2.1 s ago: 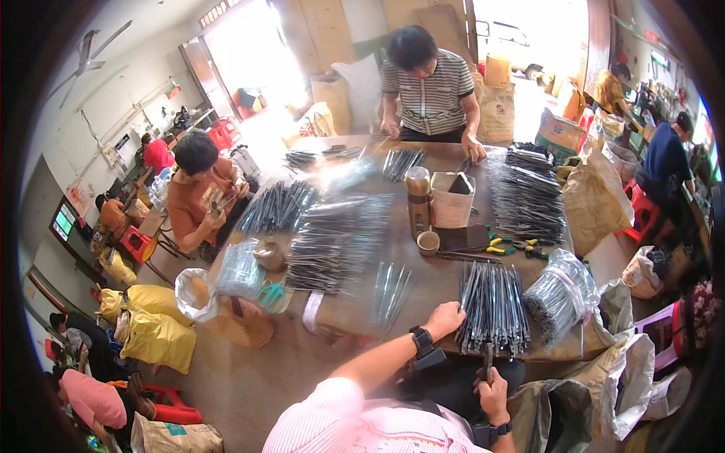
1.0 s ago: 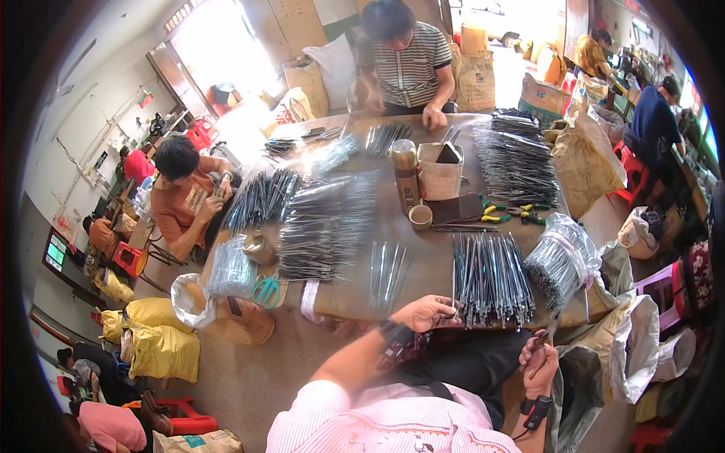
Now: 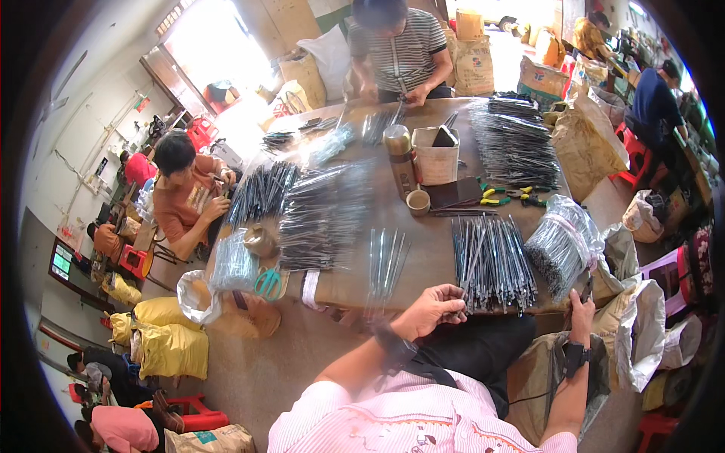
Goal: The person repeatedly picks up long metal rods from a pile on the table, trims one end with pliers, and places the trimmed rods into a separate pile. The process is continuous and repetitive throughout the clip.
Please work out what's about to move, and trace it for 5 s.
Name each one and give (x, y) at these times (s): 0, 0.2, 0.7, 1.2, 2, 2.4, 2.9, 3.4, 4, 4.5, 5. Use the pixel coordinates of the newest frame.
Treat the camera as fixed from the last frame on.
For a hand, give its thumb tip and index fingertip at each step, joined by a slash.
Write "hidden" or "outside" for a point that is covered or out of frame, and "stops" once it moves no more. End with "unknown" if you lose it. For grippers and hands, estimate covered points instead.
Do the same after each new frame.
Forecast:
brown-handled pliers: (586, 292) (579, 285) (586, 286) (583, 295) (547, 310) (532, 323) (535, 324) (545, 318) (526, 317) (520, 329) (517, 339)
dark metal channel rod: (468, 275) (471, 278) (468, 279) (463, 282) (493, 293) (486, 293) (489, 291) (481, 294) (516, 292) (502, 333) (513, 357)
thin silver rod: hidden hidden hidden (586, 277) (539, 305) (517, 320) (523, 320) (514, 321) (513, 300) (506, 311) (517, 310)
left hand: (462, 301)/(465, 298) (467, 306)/(469, 302) (463, 307)/(465, 303) (457, 311)/(459, 307) (481, 330)/(482, 323) (486, 333)/(485, 325) (488, 333)/(487, 326) (480, 337)/(485, 327) (490, 320)/(495, 332) (488, 321)/(487, 314) (488, 323)/(495, 316)
right hand: (574, 289)/(573, 297) (568, 283)/(567, 288) (573, 289)/(573, 293) (585, 288)/(582, 292) (540, 304)/(545, 301) (513, 317)/(520, 315) (516, 321)/(522, 320) (530, 313)/(536, 303) (513, 315)/(513, 311) (530, 314)/(515, 316) (504, 359)/(505, 334)

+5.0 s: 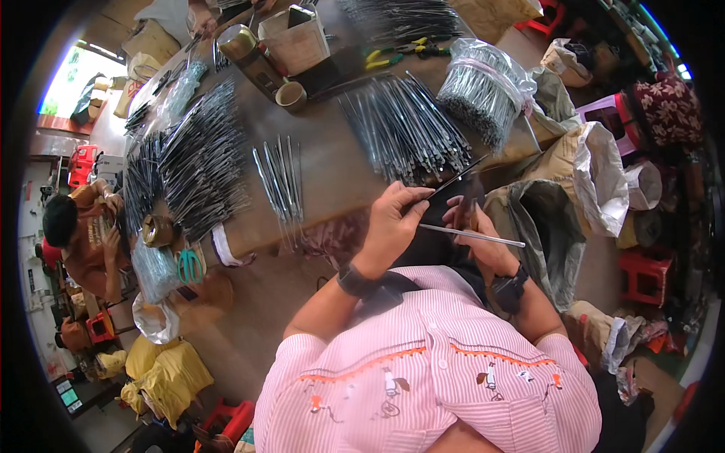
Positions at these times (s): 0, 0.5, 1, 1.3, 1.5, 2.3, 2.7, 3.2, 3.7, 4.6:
brown-handled pliers: (467, 208) (461, 204) (455, 207) (450, 199) (434, 197) (455, 195) (486, 204) (519, 160) (515, 126) (516, 160)
dark metal channel rod: (471, 234) (477, 232) (469, 221) (441, 172) (372, 182) hidden hidden hidden hidden hidden
thin silver rod: (455, 178) (458, 177) (445, 179) (435, 170) (372, 182) hidden hidden hidden hidden hidden
dark metal channel rod: hidden hidden hidden hidden hidden hidden (341, 133) (338, 160) (348, 164) (375, 173)
left hand: (425, 203)/(430, 191) (427, 201)/(433, 189) (422, 202)/(426, 190) (400, 208)/(400, 190) (362, 204)/(359, 192) (350, 159)/(338, 157) (344, 161)/(330, 153) (334, 183)/(334, 182) (345, 192)/(345, 190) (373, 211)/(375, 200)
right hand: (460, 235)/(450, 206) (470, 226)/(458, 186) (463, 223)/(456, 209) (458, 215)/(452, 199) (444, 215)/(435, 194) (457, 220)/(444, 201) (481, 226)/(474, 216) (508, 164)/(505, 155) (510, 136)/(512, 128) (503, 158)/(500, 156)

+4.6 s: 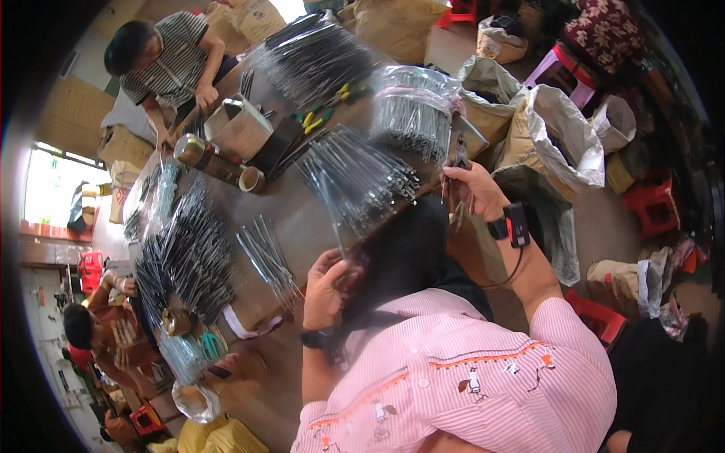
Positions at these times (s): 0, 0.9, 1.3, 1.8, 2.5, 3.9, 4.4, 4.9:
brown-handled pliers: (460, 164) (422, 191) (424, 184) (406, 197) (437, 215) (420, 231) (406, 231) (403, 229)
dark metal channel rod: (335, 226) (355, 223) (353, 233) (360, 214) (420, 241) (439, 252) (385, 214) (260, 262)
thin silver rod: (443, 153) (395, 212) (393, 216) (390, 223) (401, 216) (406, 203) (382, 213) (260, 262)
left hand: (344, 260)/(343, 249) (376, 245)/(368, 237) (378, 254)/(373, 243) (382, 254)/(385, 246) (391, 239)/(389, 235) (386, 244)/(387, 232) (363, 256)/(357, 238) (268, 278)/(272, 284)
right hand: (445, 167)/(444, 167) (398, 207)/(401, 201) (399, 200)/(399, 189) (391, 213)/(391, 210) (441, 208)/(424, 208) (436, 243)/(422, 228) (419, 243)/(408, 230) (414, 246)/(399, 232)

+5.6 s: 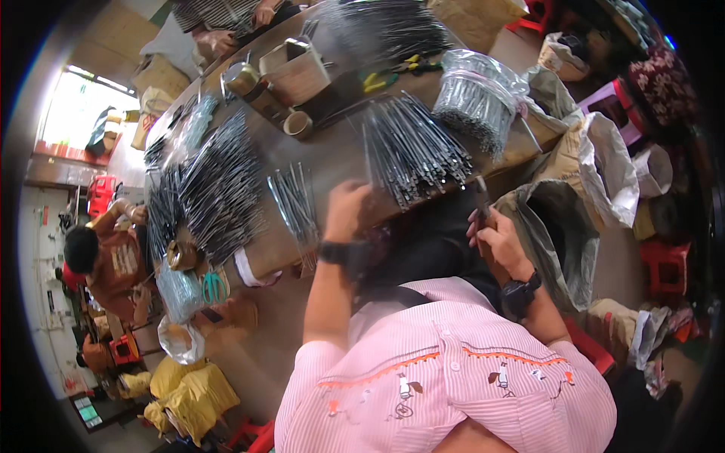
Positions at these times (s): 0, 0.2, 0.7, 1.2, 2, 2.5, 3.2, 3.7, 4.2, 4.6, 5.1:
brown-handled pliers: (483, 208) (522, 190) (504, 156) (521, 167) (477, 176) (459, 190) (459, 185) (457, 187) (480, 201) (471, 210) (458, 216)
dark metal channel rod: (367, 156) (359, 174) (382, 168) (353, 184) (430, 181) (427, 175) (415, 194) (410, 206) (459, 212) (471, 229) (470, 225)
thin silver rod: hidden hidden hidden (518, 139) (459, 188) (449, 189) (440, 206) (439, 198) (447, 197) (451, 186) (446, 189)
left hand: (371, 188)/(371, 186) (353, 208)/(355, 200) (376, 216)/(379, 199) (353, 231)/(356, 213) (419, 226)/(415, 217) (419, 225)/(413, 215) (431, 240)/(433, 222) (410, 210)/(421, 221) (433, 217)/(434, 212) (428, 214)/(433, 206) (425, 214)/(429, 205)
right hand: (481, 231)/(471, 218) (518, 200)/(509, 191) (486, 160)/(492, 156) (516, 153)/(512, 154) (456, 189)/(458, 179) (434, 201)/(438, 196) (444, 198)/(441, 190) (436, 201)/(438, 197) (478, 187)/(459, 195) (473, 248)/(456, 222) (474, 234)/(466, 221)

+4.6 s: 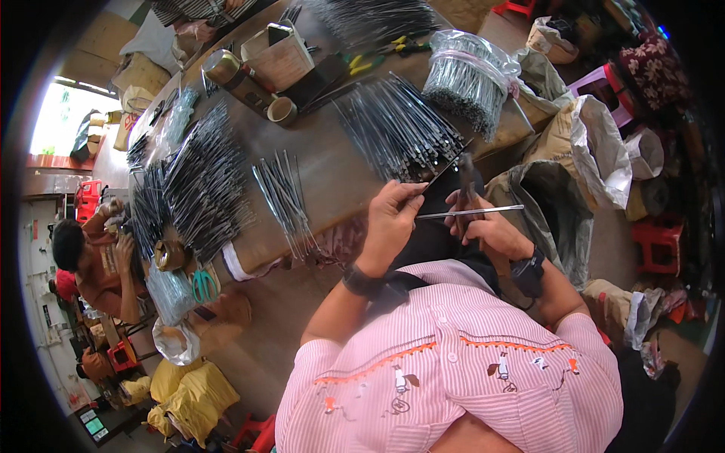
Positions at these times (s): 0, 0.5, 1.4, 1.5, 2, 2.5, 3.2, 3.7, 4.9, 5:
brown-handled pliers: (466, 193) (452, 199) (434, 189) (438, 187) (450, 192) (524, 146) (527, 118) (528, 121) (486, 163) (482, 163)
dark metal channel rod: (469, 212) (467, 208) (301, 187) (302, 184) (302, 184) (302, 184) (302, 184) (302, 184) hidden hidden
thin silver rod: (446, 168) (440, 170) (301, 187) (302, 184) (302, 184) (302, 184) (302, 184) (302, 184) hidden hidden
dark metal channel rod: hidden hidden hidden hidden (357, 141) (384, 161) (381, 168) (397, 175) (413, 173) (410, 181)
thin silver rod: hidden hidden hidden hidden hidden hidden hidden (519, 111) (465, 175) (457, 176)
left hand: (421, 198)/(426, 189) (418, 198)/(422, 188) (322, 210)/(322, 205) (323, 212)/(314, 203) (374, 162)/(369, 161) (393, 197)/(393, 189) (397, 212)/(394, 205) (405, 217)/(403, 210) (423, 216)/(421, 204) (426, 214)/(420, 204)
right hand: (468, 231)/(450, 204) (469, 217)/(460, 203) (445, 209)/(435, 193) (449, 209)/(440, 194) (459, 222)/(448, 213) (510, 148)/(508, 141) (512, 131)/(515, 126) (510, 128)/(514, 122) (470, 168)/(471, 159) (461, 172)/(462, 163)

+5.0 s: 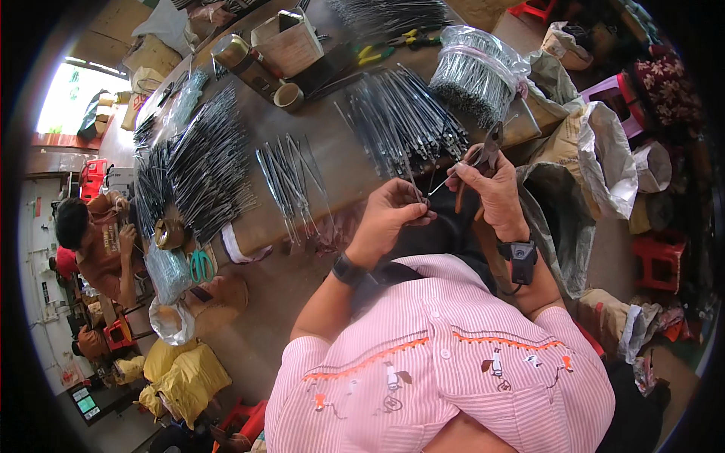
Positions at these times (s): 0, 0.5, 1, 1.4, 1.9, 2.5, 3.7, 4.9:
brown-handled pliers: (484, 159) (472, 159) (481, 155) (467, 162) (460, 167) (460, 194) (416, 188) (427, 193)
dark metal channel rod: (410, 172) (428, 155) (397, 180) (415, 180) (430, 186) (469, 215) (305, 168) (310, 160)
thin silver rod: (458, 170) (444, 171) (437, 179) (439, 190) (435, 174) (450, 164) (305, 168) (310, 160)
left hand: (424, 206)/(419, 195) (415, 199)/(411, 191) (415, 211)/(412, 199) (428, 220)/(430, 203) (420, 195)/(419, 194) (419, 194)/(427, 182) (327, 196)/(328, 198) (318, 193)/(317, 190)
right hand: (462, 166)/(464, 157) (446, 167)/(448, 164) (460, 153)/(461, 146) (447, 172)/(446, 165) (440, 176)/(438, 171) (468, 230)/(447, 198) (429, 209)/(419, 191) (436, 218)/(427, 206)

